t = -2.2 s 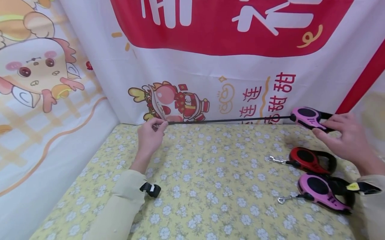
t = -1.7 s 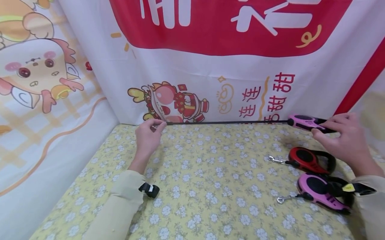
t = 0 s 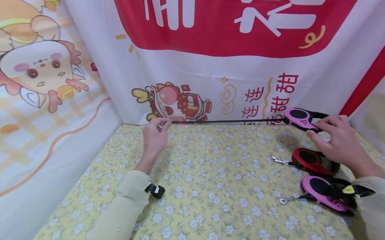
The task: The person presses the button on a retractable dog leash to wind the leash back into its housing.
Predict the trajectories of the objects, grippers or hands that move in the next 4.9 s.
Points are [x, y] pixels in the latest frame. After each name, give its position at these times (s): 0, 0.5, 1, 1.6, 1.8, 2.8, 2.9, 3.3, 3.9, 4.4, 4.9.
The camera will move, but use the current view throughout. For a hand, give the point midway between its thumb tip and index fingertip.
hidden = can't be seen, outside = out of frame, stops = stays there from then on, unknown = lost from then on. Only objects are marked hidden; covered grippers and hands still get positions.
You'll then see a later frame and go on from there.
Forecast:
pink and black retractable dog leash: [304, 119] [302, 119] [302, 120] [300, 119] [299, 120] [296, 120] [295, 120] [293, 121] [293, 121] [290, 122] [289, 122]
left hand: [167, 122] [169, 123] [169, 123] [170, 124] [171, 124] [172, 124] [172, 124] [173, 125] [174, 127] stops
right hand: [307, 129] [306, 130] [305, 129] [303, 129] [302, 130] [299, 131] [298, 130] [297, 131] [296, 131] [293, 132] [292, 132]

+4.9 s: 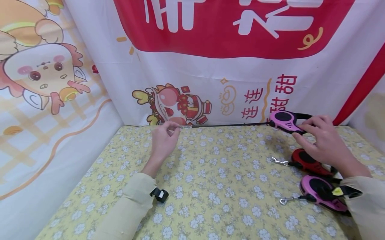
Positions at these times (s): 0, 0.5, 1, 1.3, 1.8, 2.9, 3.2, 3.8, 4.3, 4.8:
pink and black retractable dog leash: [288, 122] [287, 123] [285, 123] [284, 124] [283, 124] [282, 124] [281, 125] [279, 125] [278, 126] [275, 127]
left hand: [177, 127] [178, 128] [178, 128] [178, 128] [179, 129] [181, 129] [182, 130] [183, 131] stops
right hand: [291, 132] [289, 133] [287, 133] [286, 133] [285, 134] [284, 135] [283, 135] [282, 136] [280, 136] [278, 138]

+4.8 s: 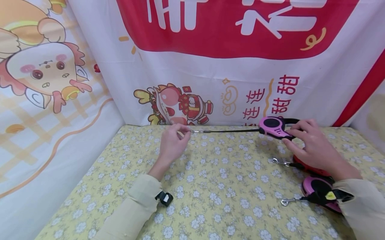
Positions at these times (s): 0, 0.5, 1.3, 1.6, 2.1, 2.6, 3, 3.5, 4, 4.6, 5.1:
pink and black retractable dog leash: [277, 127] [276, 128] [274, 128] [272, 128] [271, 128] [268, 128] [268, 128] [265, 129] [263, 130] [260, 131] [259, 132]
left hand: [187, 131] [189, 132] [192, 134] [193, 134] [194, 134] [195, 134] [197, 135] [199, 135] [200, 136] stops
right hand: [280, 139] [279, 140] [276, 139] [275, 139] [273, 139] [271, 139] [271, 140] [268, 140] [267, 141] [264, 142] [263, 143]

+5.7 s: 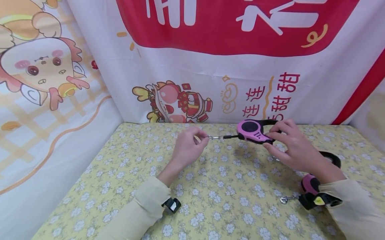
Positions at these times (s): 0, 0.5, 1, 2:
pink and black retractable dog leash: [256, 131] [255, 133] [257, 132] [296, 127]
left hand: [205, 138] [207, 139] [210, 140] [252, 137]
right hand: [260, 141] [259, 142] [261, 141] [297, 134]

